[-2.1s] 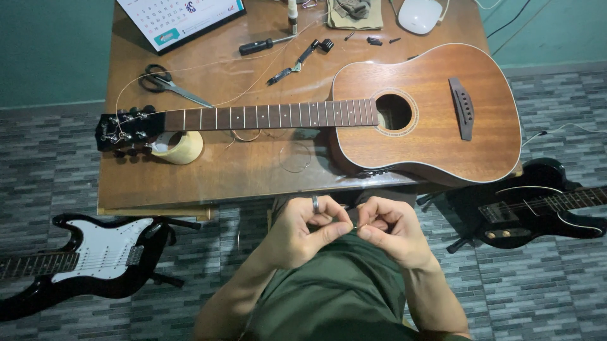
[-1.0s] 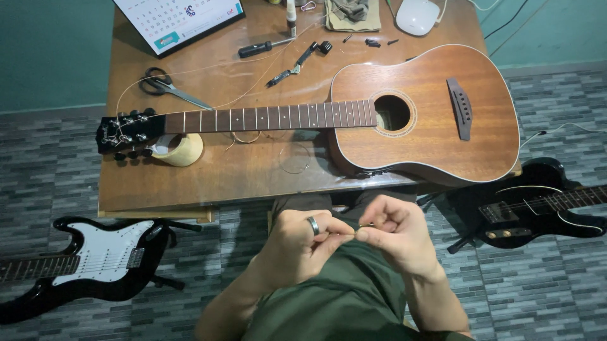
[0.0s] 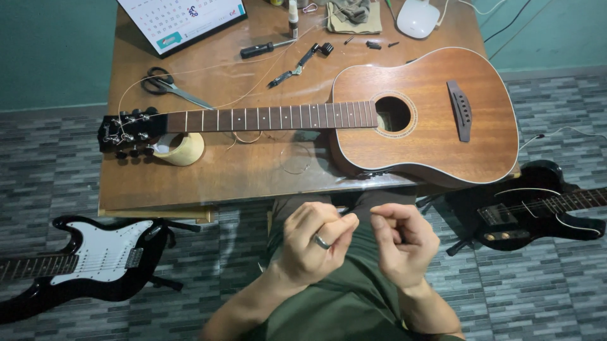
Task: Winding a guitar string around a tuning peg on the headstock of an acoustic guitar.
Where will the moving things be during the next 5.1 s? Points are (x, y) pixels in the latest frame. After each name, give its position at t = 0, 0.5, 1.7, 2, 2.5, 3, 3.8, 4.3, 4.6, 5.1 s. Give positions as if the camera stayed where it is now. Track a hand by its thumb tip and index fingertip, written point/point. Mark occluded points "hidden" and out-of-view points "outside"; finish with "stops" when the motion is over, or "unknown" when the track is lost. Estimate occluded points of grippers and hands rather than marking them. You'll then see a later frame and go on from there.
short piece of thin guitar string: (365, 213) (373, 206) (370, 207) (370, 199) (375, 207) (376, 211) (372, 204) (371, 209) (370, 228) (374, 227)
left hand: (351, 224)/(354, 217) (367, 199)/(370, 204) (346, 200)/(361, 197) (350, 202)/(353, 208) (374, 235)/(350, 187) (374, 221)/(371, 208) (366, 207)/(363, 205) (362, 211)/(362, 207) (364, 219)/(373, 218) (368, 225)/(372, 223)
right hand: (378, 215)/(377, 212) (385, 211)/(383, 204) (375, 212)/(374, 212) (378, 205)/(373, 198) (385, 206)/(390, 202) (375, 214)/(382, 211) (376, 210)/(378, 206) (381, 217)/(379, 213) (379, 225)/(372, 223) (384, 224)/(373, 219)

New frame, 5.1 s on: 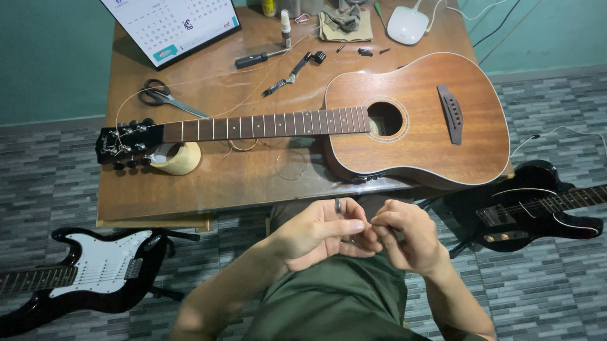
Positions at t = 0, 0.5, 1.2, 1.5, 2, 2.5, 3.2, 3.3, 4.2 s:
short piece of thin guitar string: (368, 228) (371, 237) (373, 246) (371, 247) (374, 244) (372, 241) (371, 240) (372, 242) (377, 239)
left hand: (363, 227)/(366, 225) (366, 242)/(368, 232) (364, 247)/(367, 243) (366, 255)/(361, 248) (372, 248)/(366, 244) (368, 244)/(362, 241) (366, 242)/(359, 243) (366, 246)/(361, 248) (376, 240)/(366, 241)
right hand: (378, 226)/(367, 221) (379, 235)/(373, 239) (377, 242)/(375, 246) (375, 244)/(375, 253) (379, 251)/(383, 246) (378, 242)/(379, 241) (381, 241)/(379, 238) (380, 241)/(382, 243) (381, 242)/(388, 237)

